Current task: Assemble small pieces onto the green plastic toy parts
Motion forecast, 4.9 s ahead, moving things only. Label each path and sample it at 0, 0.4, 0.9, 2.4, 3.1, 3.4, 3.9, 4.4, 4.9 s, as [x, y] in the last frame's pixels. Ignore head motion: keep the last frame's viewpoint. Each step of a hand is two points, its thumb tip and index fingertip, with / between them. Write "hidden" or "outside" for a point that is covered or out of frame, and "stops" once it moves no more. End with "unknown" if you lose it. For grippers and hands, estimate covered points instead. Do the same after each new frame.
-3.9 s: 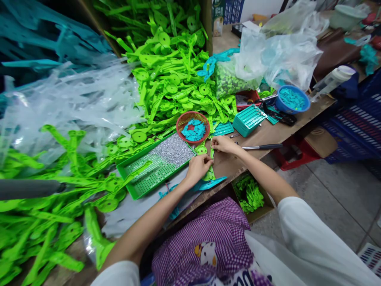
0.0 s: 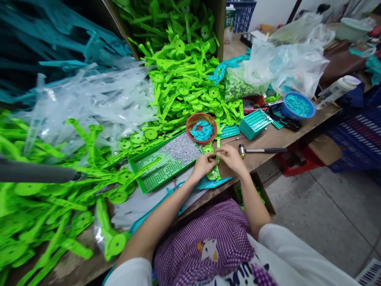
left hand: [215, 162]/[217, 155] [214, 163]/[218, 157] [215, 165]/[215, 166] [213, 169]/[215, 168] [212, 172]/[215, 169] [212, 175]/[214, 171] [212, 171]/[212, 172] [210, 171]/[210, 171] [200, 179]/[208, 173]
right hand: [216, 152]/[212, 151] [218, 160]/[216, 159] stops

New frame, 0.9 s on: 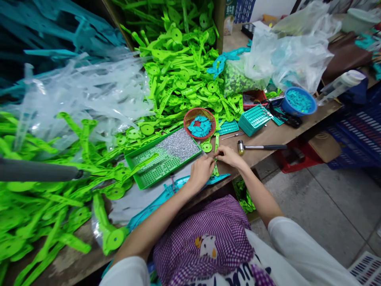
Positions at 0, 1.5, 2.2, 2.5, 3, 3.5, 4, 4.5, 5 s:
long teal plastic toy body: [171, 191] [171, 191] [171, 191] [171, 191] [171, 191] [171, 191] [171, 191] [165, 197] [158, 202]
left hand: [214, 162]/[214, 164] [212, 166]/[214, 165] [211, 169]/[215, 166] [211, 172]/[213, 169] [211, 168]/[211, 170] [209, 168]/[210, 168] [199, 176]/[207, 170] [194, 184]/[201, 176] [190, 182]/[199, 180]
right hand: [217, 158]/[215, 157] [216, 156]/[215, 154] [217, 156]/[214, 156] [217, 156]/[214, 156] [215, 158]/[214, 156] [216, 159]/[213, 157] [216, 159]/[214, 157] [213, 162]/[214, 160] [205, 179]/[201, 179]

